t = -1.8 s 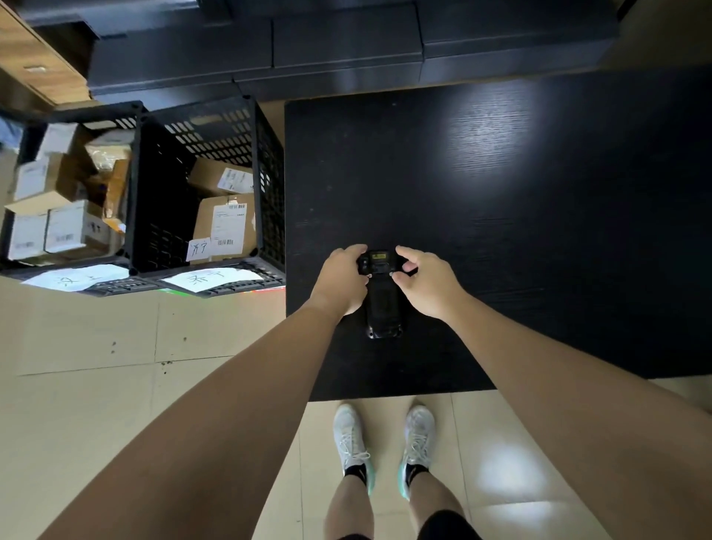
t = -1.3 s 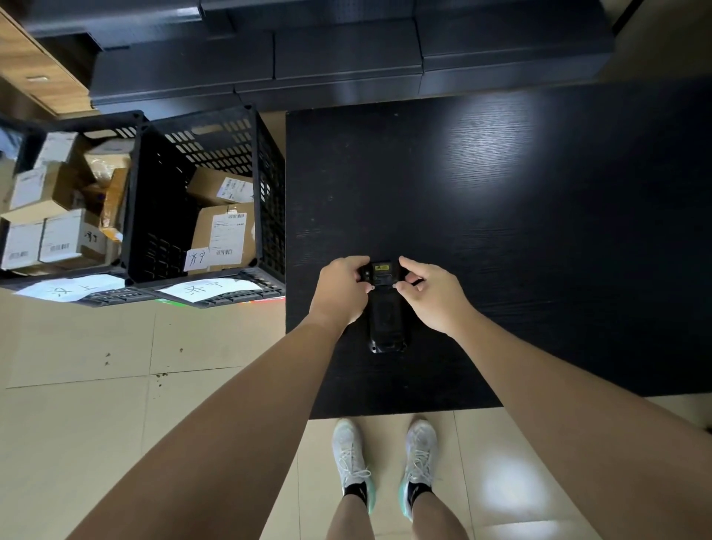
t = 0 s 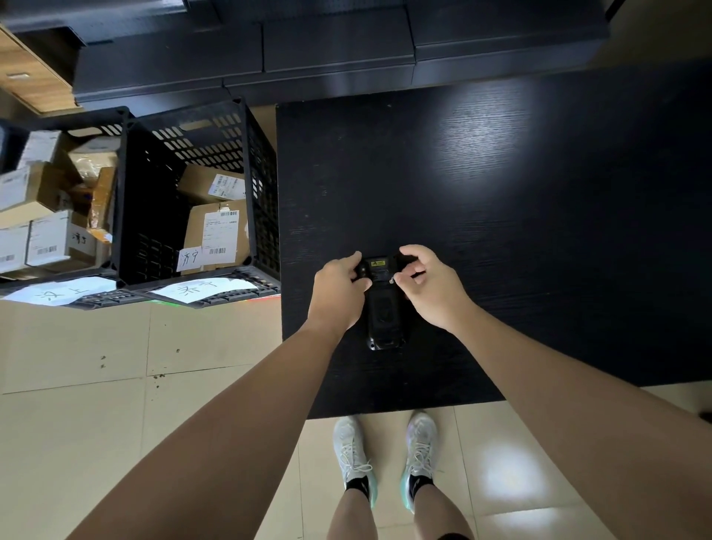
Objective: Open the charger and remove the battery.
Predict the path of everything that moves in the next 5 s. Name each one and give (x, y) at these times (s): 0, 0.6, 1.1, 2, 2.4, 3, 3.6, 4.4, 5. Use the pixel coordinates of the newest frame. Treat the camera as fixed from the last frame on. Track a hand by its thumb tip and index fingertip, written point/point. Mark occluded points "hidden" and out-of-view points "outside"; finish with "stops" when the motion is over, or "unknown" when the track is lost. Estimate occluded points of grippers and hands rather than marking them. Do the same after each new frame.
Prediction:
black battery cover: (385, 315) (385, 315) (385, 315) (382, 307) (381, 308) (465, 310) (464, 315) stops
left hand: (364, 280)/(356, 252) (361, 316)/(355, 286) (363, 315)/(356, 284) (370, 311)/(363, 286) (369, 312)/(360, 287) (452, 323)/(456, 293) (460, 333)/(439, 301) (367, 332)/(356, 303) (371, 329)/(367, 306)
right hand: (398, 274)/(400, 249) (396, 305)/(380, 281) (400, 286)/(381, 279) (393, 308)/(401, 274) (394, 307)/(402, 274) (470, 315)/(481, 287) (469, 318)/(481, 293) (398, 328)/(405, 297) (400, 328)/(402, 297)

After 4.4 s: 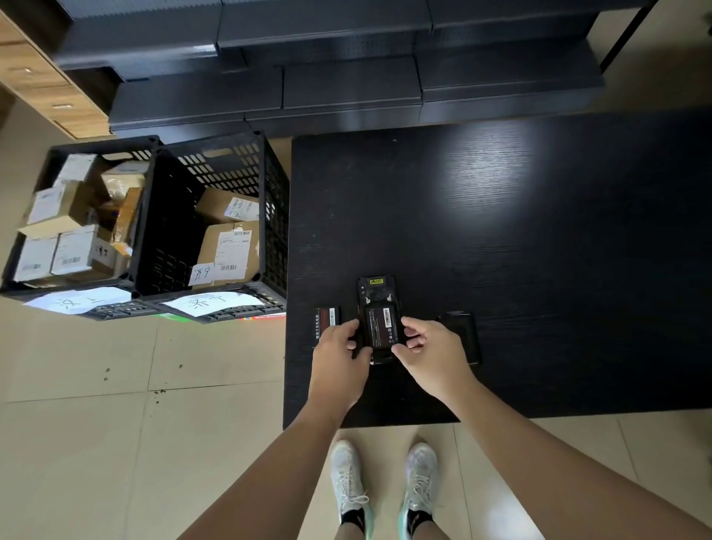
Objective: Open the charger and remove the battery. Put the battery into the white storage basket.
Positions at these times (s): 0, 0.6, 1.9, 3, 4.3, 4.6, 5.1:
black battery with label: (382, 326) (382, 326) (382, 324) (382, 323) (426, 304) (503, 305) outside
left hand: (366, 346)/(357, 318) (370, 343)/(367, 321) (364, 339)/(364, 329) (366, 332)/(373, 334) (406, 323)/(407, 317) (479, 328)/(478, 317) outside
right hand: (396, 344)/(404, 314) (398, 343)/(400, 315) (396, 345)/(399, 320) (396, 328)/(398, 320) (441, 330)/(447, 311) (528, 341)/(537, 315) outside

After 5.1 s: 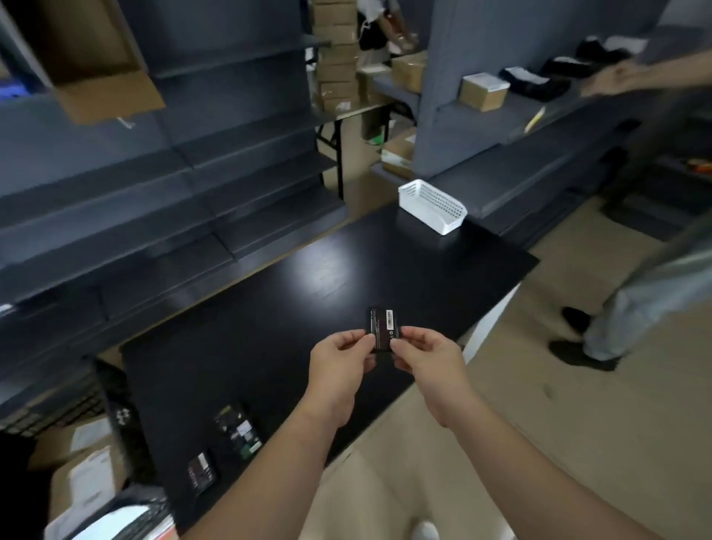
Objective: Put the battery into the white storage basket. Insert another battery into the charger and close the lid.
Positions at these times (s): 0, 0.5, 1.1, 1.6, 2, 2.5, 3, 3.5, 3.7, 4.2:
black battery with label: (384, 328) (560, 285) (559, 221) (512, 187) (469, 185) (445, 204) (444, 200) hidden hidden hidden
left hand: (369, 340)/(370, 335) (543, 291)/(542, 290) (549, 230)/(545, 230) (506, 194)/(503, 192) (468, 191)/(467, 188) (447, 209)/(452, 205) (448, 199)/(447, 197) (420, 197)/(407, 203) (411, 211)/(395, 217) (455, 392)/(445, 397)
right hand: (393, 343)/(397, 332) (570, 298)/(572, 290) (572, 228)/(572, 222) (522, 191)/(521, 187) (477, 190)/(474, 186) (451, 206)/(448, 207) (452, 201)/(449, 202) (435, 187)/(418, 183) (424, 197)/(406, 194) (452, 350)/(424, 351)

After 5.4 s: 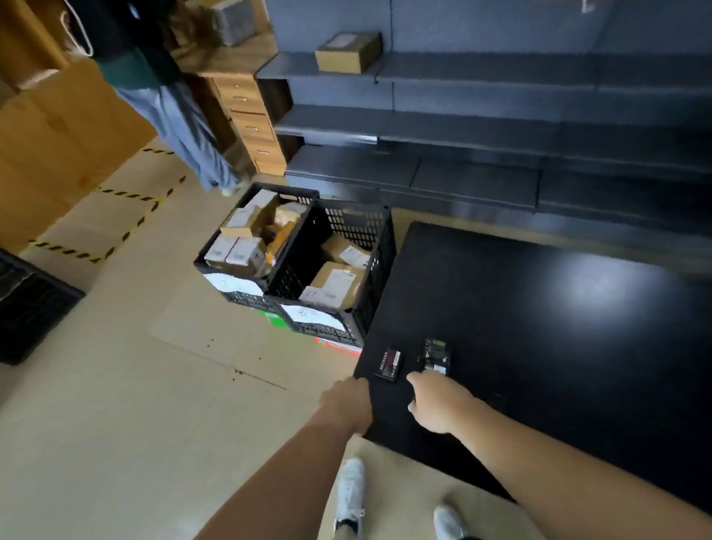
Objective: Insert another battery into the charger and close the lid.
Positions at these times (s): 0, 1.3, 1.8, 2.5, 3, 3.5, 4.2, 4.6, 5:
black battery with label: (389, 364) (390, 362) (412, 364) (431, 382) stops
left hand: (362, 405)/(360, 396) (372, 361)/(384, 357) (400, 367)/(402, 354) (416, 396)/(425, 375) (416, 394)/(427, 375) (418, 389)/(421, 370) (420, 383)/(413, 367) (421, 385)/(417, 371) (423, 384)/(421, 373)
right hand: (411, 400)/(414, 386) (389, 371)/(396, 363) (412, 379)/(422, 358) (434, 403)/(434, 380) (439, 401)/(443, 378) (438, 399)/(445, 376) (439, 389)/(453, 383) (439, 392)/(449, 384) (437, 393)/(447, 385)

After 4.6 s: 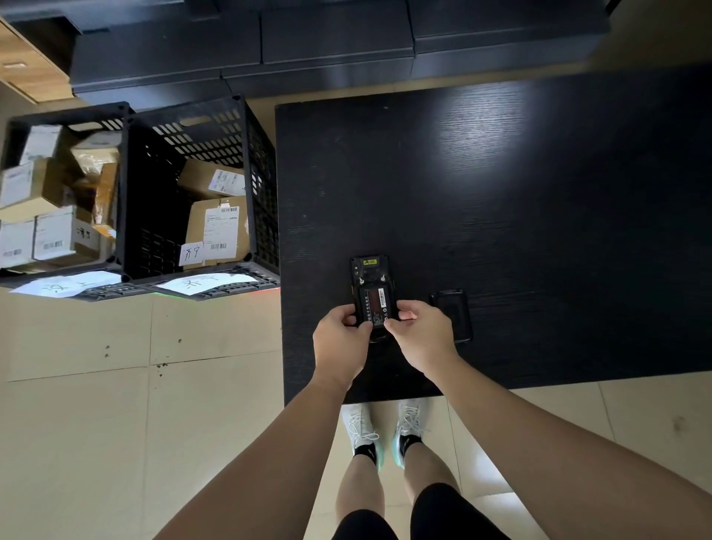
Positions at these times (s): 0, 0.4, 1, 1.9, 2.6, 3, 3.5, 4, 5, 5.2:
black battery cover: (453, 315) (453, 315) (450, 312) (447, 305) (374, 302) (375, 304) (376, 308) stops
left hand: (366, 321)/(356, 305) (369, 319)/(361, 305) (443, 322)/(442, 304) (439, 314)/(423, 296) (359, 309)/(355, 287) (361, 310)/(356, 290) (362, 314)/(357, 293) (360, 312)/(355, 294) (364, 290)/(348, 278) (365, 292)/(351, 278)
right hand: (389, 319)/(397, 302) (388, 320)/(394, 305) (469, 320)/(476, 297) (463, 314)/(472, 296) (383, 307)/(389, 293) (385, 311)/(391, 295) (387, 314)/(394, 300) (387, 313)/(393, 300) (385, 290)/(395, 275) (384, 290)/(394, 276)

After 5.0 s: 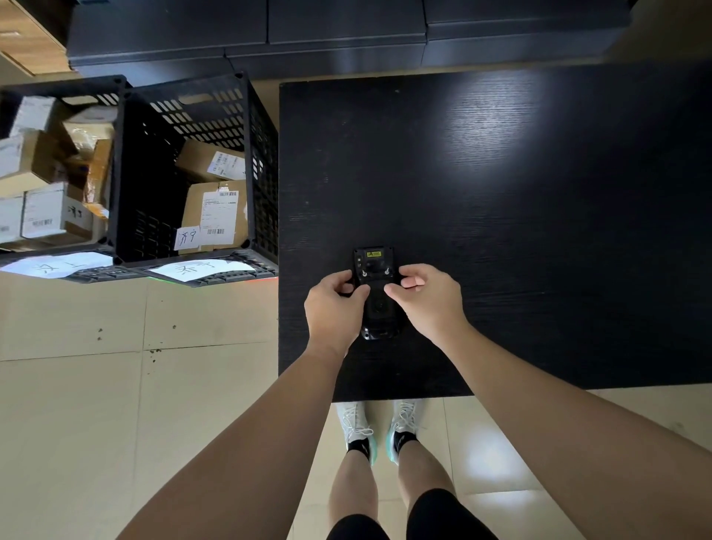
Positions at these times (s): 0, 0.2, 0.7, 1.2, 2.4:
left hand: (367, 284)/(350, 270) (368, 285)/(354, 270) (365, 290)/(363, 270) (366, 290)/(369, 273) (364, 288)/(363, 278)

